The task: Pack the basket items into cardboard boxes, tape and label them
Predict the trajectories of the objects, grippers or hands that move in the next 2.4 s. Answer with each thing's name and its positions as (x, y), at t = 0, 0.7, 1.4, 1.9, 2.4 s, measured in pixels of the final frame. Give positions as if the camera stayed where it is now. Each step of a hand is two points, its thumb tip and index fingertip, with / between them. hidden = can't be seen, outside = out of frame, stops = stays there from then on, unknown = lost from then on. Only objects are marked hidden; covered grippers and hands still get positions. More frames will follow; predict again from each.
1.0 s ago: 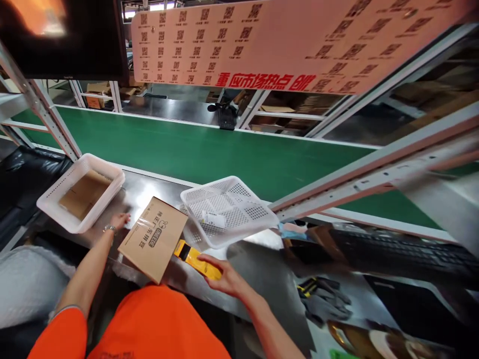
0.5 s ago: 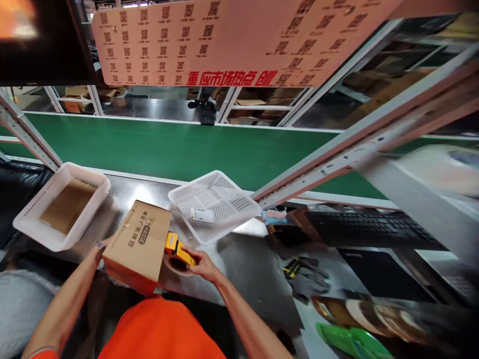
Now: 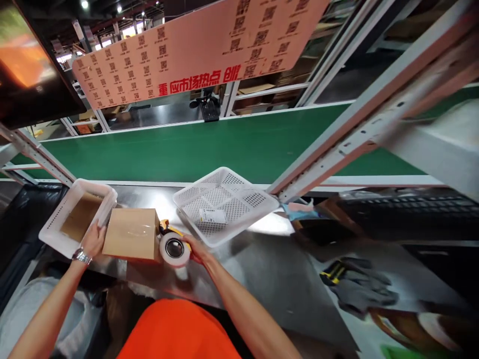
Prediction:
printed brown cardboard box: (132, 236) (141, 236) (140, 227) (138, 217) (140, 222)
yellow tape dispenser with tape roll: (174, 246) (190, 268) (185, 262) (195, 271) (206, 281)
left hand: (109, 224)/(106, 216) (155, 211)/(147, 208) (160, 211)/(154, 207) (158, 193)/(150, 194) (159, 200)/(152, 201)
right hand: (178, 238)/(171, 233) (192, 256)/(181, 248) (190, 255)/(179, 247) unknown

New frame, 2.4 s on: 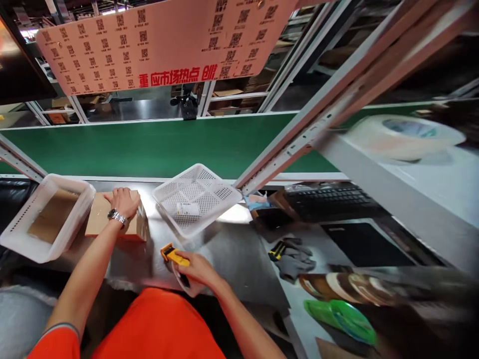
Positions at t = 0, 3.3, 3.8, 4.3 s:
printed brown cardboard box: (118, 217) (119, 240) stops
yellow tape dispenser with tape roll: (180, 267) (227, 255) stops
white shipping label: (187, 209) (180, 280) (216, 328) (243, 351)
left hand: (139, 194)/(132, 195) (184, 319)/(178, 313) outside outside
right hand: (177, 267)/(174, 255) (185, 347)/(184, 330) outside outside

